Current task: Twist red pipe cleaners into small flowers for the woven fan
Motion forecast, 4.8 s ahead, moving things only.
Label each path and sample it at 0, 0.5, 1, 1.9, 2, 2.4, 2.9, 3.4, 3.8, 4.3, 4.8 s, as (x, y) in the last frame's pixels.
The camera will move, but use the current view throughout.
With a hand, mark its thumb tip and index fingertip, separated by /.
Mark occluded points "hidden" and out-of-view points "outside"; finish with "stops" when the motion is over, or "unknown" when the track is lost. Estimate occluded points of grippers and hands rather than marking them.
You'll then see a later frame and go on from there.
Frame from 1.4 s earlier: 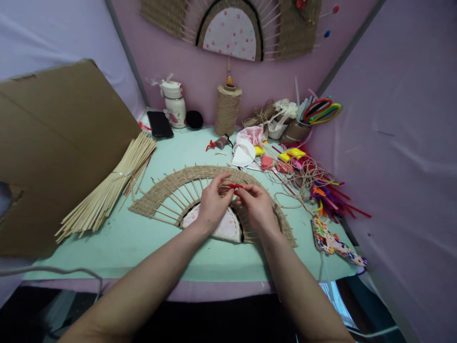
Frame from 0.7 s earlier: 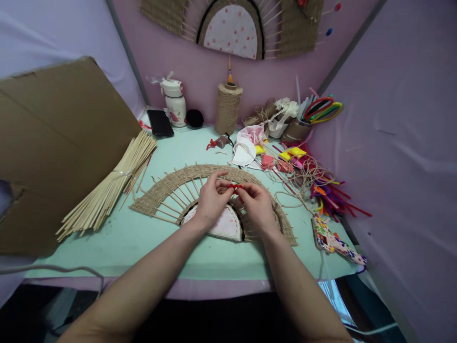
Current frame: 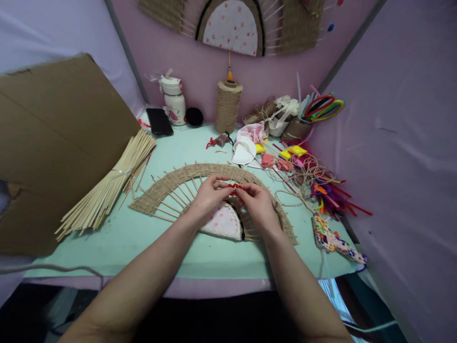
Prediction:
red pipe cleaner flower: (234, 188) (233, 188) (234, 188) (236, 187) (237, 189) (237, 191) (236, 191) (239, 191) (238, 194) (239, 199) (239, 200)
left hand: (236, 188)/(229, 180) (233, 186)/(228, 179) (231, 189)/(228, 180) (237, 191)/(231, 180) (235, 190)/(231, 180) (236, 191)/(232, 180) (234, 191)/(234, 181) (236, 192)/(232, 182) (238, 196)/(233, 183) (241, 197)/(238, 186) (242, 199)/(240, 188)

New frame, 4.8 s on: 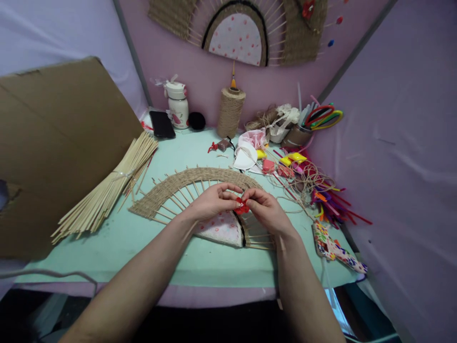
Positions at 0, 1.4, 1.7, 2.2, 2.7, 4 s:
red pipe cleaner flower: (241, 206) (236, 194) (236, 196) (234, 190) (237, 193) (236, 189)
left hand: (244, 205)/(242, 194) (239, 192)/(232, 187) (240, 194)/(232, 188) (234, 188)/(226, 183) (239, 191)/(230, 187) (239, 191)/(233, 187)

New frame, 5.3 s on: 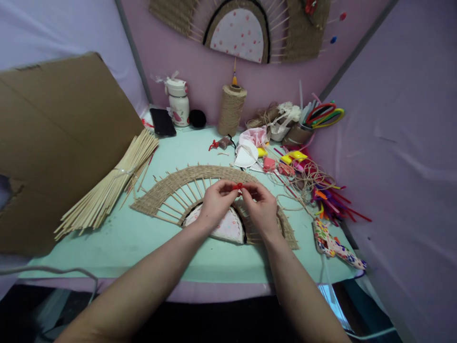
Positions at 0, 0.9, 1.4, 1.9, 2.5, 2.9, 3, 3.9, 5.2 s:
left hand: (239, 191)/(239, 187) (237, 190)/(236, 184) (240, 192)/(237, 189) (238, 195)/(238, 197) (237, 195)/(237, 199) (230, 193)/(238, 186) (233, 194)/(245, 188) (245, 188)/(243, 188) (238, 188)/(242, 188)
right hand: (243, 190)/(242, 187) (241, 188)/(241, 189) (244, 187)/(244, 188) (241, 191)/(242, 196) (241, 191)/(242, 197) (243, 191)/(246, 198) (242, 194)/(244, 199) (247, 192)/(246, 188) (253, 187)/(250, 187)

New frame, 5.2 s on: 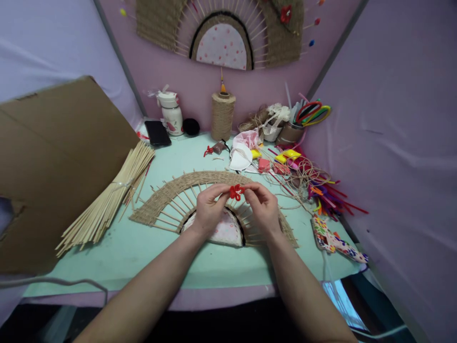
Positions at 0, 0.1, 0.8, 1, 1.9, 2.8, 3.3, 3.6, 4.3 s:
right hand: (245, 190)/(242, 190) (243, 190)/(242, 192) (247, 188)/(245, 194) (246, 190)/(245, 196) (239, 193)/(236, 195) stops

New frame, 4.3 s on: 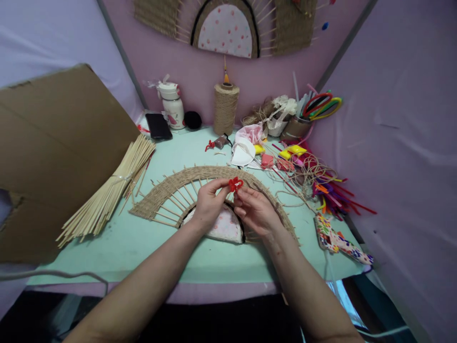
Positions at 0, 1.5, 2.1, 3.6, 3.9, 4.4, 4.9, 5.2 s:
red pipe cleaner flower: (236, 184) (239, 193) (237, 187) (235, 185) (235, 184) (230, 182) (234, 186) (229, 181)
left hand: (231, 186)/(235, 183) (235, 193)/(242, 193) (234, 188)/(238, 187) (236, 188)/(232, 189) (236, 189)/(232, 190) (232, 185)/(227, 185) (236, 188)/(231, 188) (231, 184)/(226, 181)
right hand: (238, 191)/(238, 191) (244, 190)/(245, 190) (251, 185)/(251, 179) (239, 193)/(236, 191) (240, 193)/(238, 193) (241, 192)/(239, 188) (238, 195)/(234, 193) (248, 186)/(245, 183)

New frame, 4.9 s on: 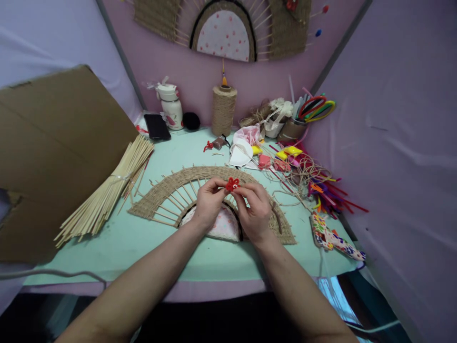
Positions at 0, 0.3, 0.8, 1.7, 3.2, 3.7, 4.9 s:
left hand: (233, 187)/(229, 187) (230, 183)/(225, 180) (234, 189)/(239, 189) (233, 193)/(239, 193) (240, 195)/(243, 193) (236, 190)/(239, 191) (234, 187)/(238, 186)
right hand: (236, 194)/(232, 192) (245, 185)/(243, 182) (240, 188)/(239, 191) (241, 186)/(240, 191) (237, 193)/(232, 188) (245, 186)/(243, 175) (241, 187)/(239, 180)

